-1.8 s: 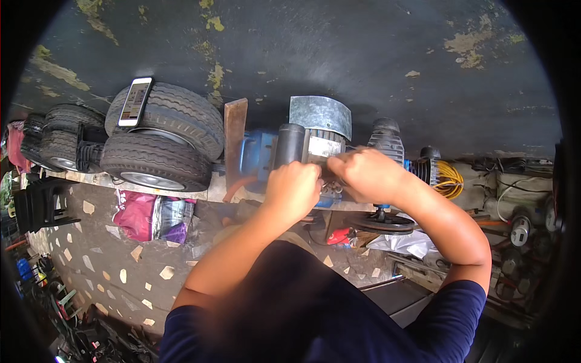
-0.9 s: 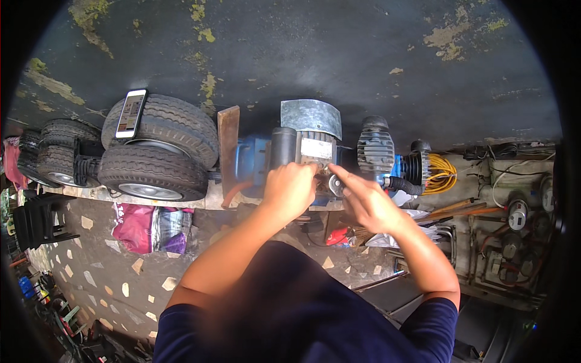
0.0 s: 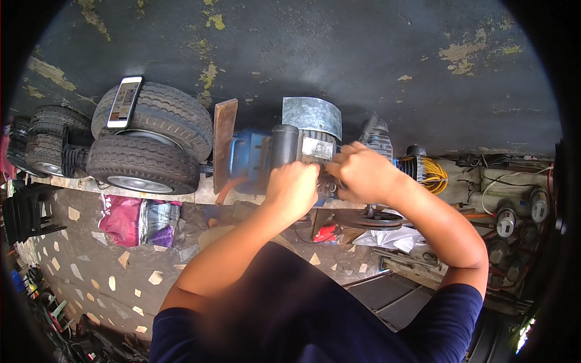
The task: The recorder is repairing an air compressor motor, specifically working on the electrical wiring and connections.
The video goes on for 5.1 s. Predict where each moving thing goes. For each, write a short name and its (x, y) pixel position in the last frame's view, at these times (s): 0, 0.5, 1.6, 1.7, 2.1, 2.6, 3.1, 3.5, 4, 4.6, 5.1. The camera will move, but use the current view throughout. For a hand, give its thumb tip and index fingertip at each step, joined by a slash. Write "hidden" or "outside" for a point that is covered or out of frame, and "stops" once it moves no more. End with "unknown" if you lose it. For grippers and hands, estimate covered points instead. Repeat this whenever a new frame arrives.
ratchet wrench: (360, 145) (336, 178) (339, 175) (339, 175) (372, 153) (355, 140) (332, 177) (365, 164) (392, 164) (352, 204) (309, 252)
deep metal socket: hidden hidden hidden hidden hidden hidden hidden hidden (347, 176) (338, 197) (279, 244)
left hand: (313, 181)/(310, 179) (316, 181)/(311, 180) (313, 185)/(314, 182) (314, 185)/(315, 181) (309, 184)/(306, 181) (289, 205)/(293, 179) (316, 188)/(312, 180) (312, 185)/(310, 181) (310, 185)/(305, 174) (311, 186)/(306, 181) (272, 235)/(278, 234)
right hand: (335, 188)/(335, 169) (330, 180)/(344, 179) (332, 184)/(343, 176) (328, 180)/(338, 180) (337, 190)/(342, 183) (341, 189)/(336, 177) (328, 185)/(329, 184) (334, 191)/(339, 186) (350, 185)/(355, 178) (340, 206)/(346, 195) (317, 256)/(302, 234)

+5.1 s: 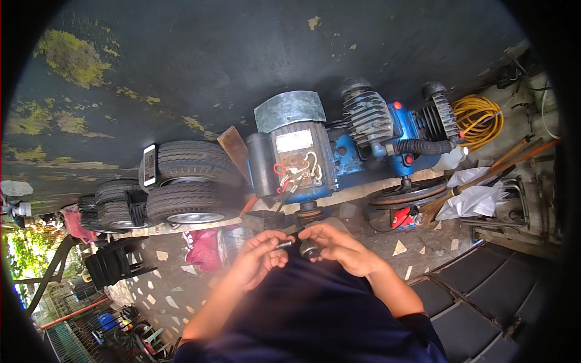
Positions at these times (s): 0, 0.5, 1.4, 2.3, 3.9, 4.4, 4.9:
ratchet wrench: (310, 249) (278, 269) (305, 247) (341, 204) (348, 221) (347, 221) (342, 222)
deep metal socket: (285, 244) (250, 206) (270, 244) (310, 235) (321, 215) (319, 221) (317, 223)
left hand: (274, 237)/(284, 235) (237, 207)/(263, 198) (275, 250)/(274, 235) (298, 226)/(295, 242) (310, 214)/(310, 213) (282, 192)/(279, 178) (279, 192)/(281, 181)
right hand: (317, 252)/(304, 231) (284, 274)/(267, 259) (311, 243)/(305, 223) (332, 242)/(327, 224) (352, 223)/(351, 211) (347, 238)/(328, 217) (339, 238)/(324, 219)

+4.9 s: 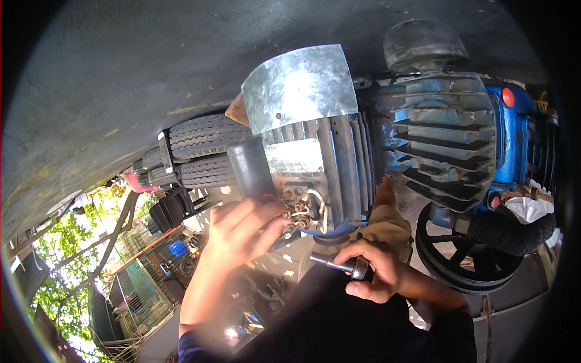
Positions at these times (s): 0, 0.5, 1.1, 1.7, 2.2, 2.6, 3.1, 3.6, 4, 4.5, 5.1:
ratchet wrench: (360, 269) (362, 287) (333, 170) (373, 155) (394, 120) (351, 220) (372, 246) (370, 232) (378, 156) (344, 241) (382, 298)
deep metal socket: (327, 261) (335, 261) hidden hidden hidden hidden hidden (355, 227) (350, 227) (319, 223) (363, 284)
left hand: (282, 216)/(282, 206) (301, 221)/(299, 218) (332, 221)/(325, 212) (339, 213)/(335, 207) (339, 212)/(335, 209) (341, 213)/(338, 208) (342, 217)/(339, 212) (349, 221)/(340, 219) (345, 220)/(335, 221) (335, 212)/(326, 203) (319, 205)/(310, 199)
right hand: (347, 289)/(338, 259) (334, 271)/(339, 252) (332, 234)/(330, 224) (356, 230)/(345, 208) (379, 231)/(379, 194) (350, 231)/(358, 224) (335, 230)/(367, 215) (351, 237)/(369, 215) (353, 237)/(366, 226) (327, 250)/(354, 235) (355, 294)/(367, 275)

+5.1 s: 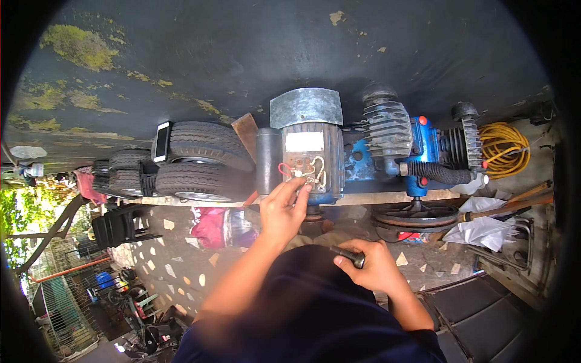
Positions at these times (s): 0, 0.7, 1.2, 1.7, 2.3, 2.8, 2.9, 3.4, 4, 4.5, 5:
ratchet wrench: (360, 260) (364, 259) (346, 256) (341, 254) (340, 252) (337, 253) (337, 252) (346, 246) (330, 302) (297, 359) outside
deep metal socket: (341, 252) (349, 253) (330, 255) (325, 250) (326, 248) (324, 249) (323, 248) (335, 238) (336, 288) (309, 344) outside
left hand: (309, 185)/(304, 179) (310, 187)/(300, 180) (308, 191)/(304, 182) (302, 188)/(297, 178) (310, 181)/(302, 180) (306, 182)/(305, 174) (306, 183)/(306, 175) (269, 175)/(265, 169) (299, 291)/(309, 286) (328, 333)/(335, 325) outside
right hand: (338, 259)/(342, 247) (344, 260)/(349, 247) (326, 263)/(328, 251) (321, 257)/(324, 247) (322, 254)/(325, 246) (320, 254)/(323, 247) (320, 253)/(323, 246) (331, 246)/(335, 232) (319, 304)/(342, 283) (290, 360)/(314, 351) outside

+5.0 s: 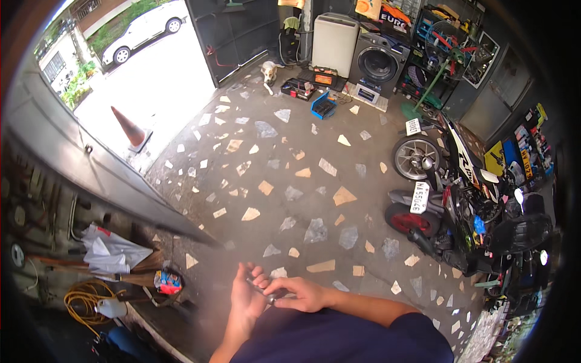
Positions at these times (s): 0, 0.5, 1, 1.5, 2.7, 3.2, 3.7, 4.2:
ratchet wrench: (275, 297) (350, 138) (371, 136) (355, 115) hidden hidden hidden hidden
deep metal socket: (255, 286) (316, 119) (342, 119) hidden hidden hidden hidden hidden
left hand: (239, 261)/(248, 265) (310, 110)/(317, 112) (346, 119)/(347, 121) (326, 114)/(326, 117) (313, 123)/(311, 124) (299, 99)/(296, 96) (305, 98)/(299, 95) (318, 117)/(313, 115)
right hand: (277, 304)/(266, 294) (350, 141)/(345, 133) (368, 133)/(366, 135) (350, 114)/(350, 116) (330, 120)/(327, 121) (355, 120)/(354, 121) (352, 119)/(352, 121) (346, 111)/(348, 113)

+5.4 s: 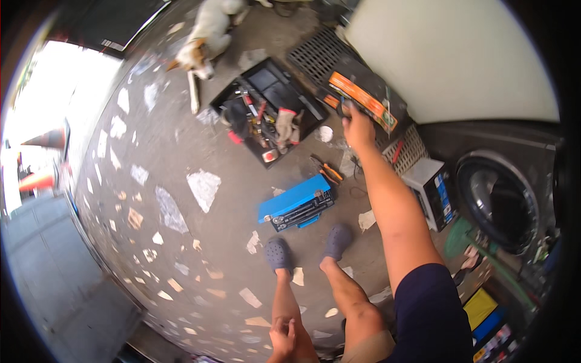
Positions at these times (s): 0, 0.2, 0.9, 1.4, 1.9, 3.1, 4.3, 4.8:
roll of black electrical tape: (346, 109) (270, 257) outside outside outside outside hidden outside
left hand: (293, 319)/(290, 319) (280, 330)/(282, 324) outside outside outside outside outside outside
right hand: (344, 122)/(346, 110) (296, 261)/(293, 252) outside/(207, 361) outside outside outside outside outside

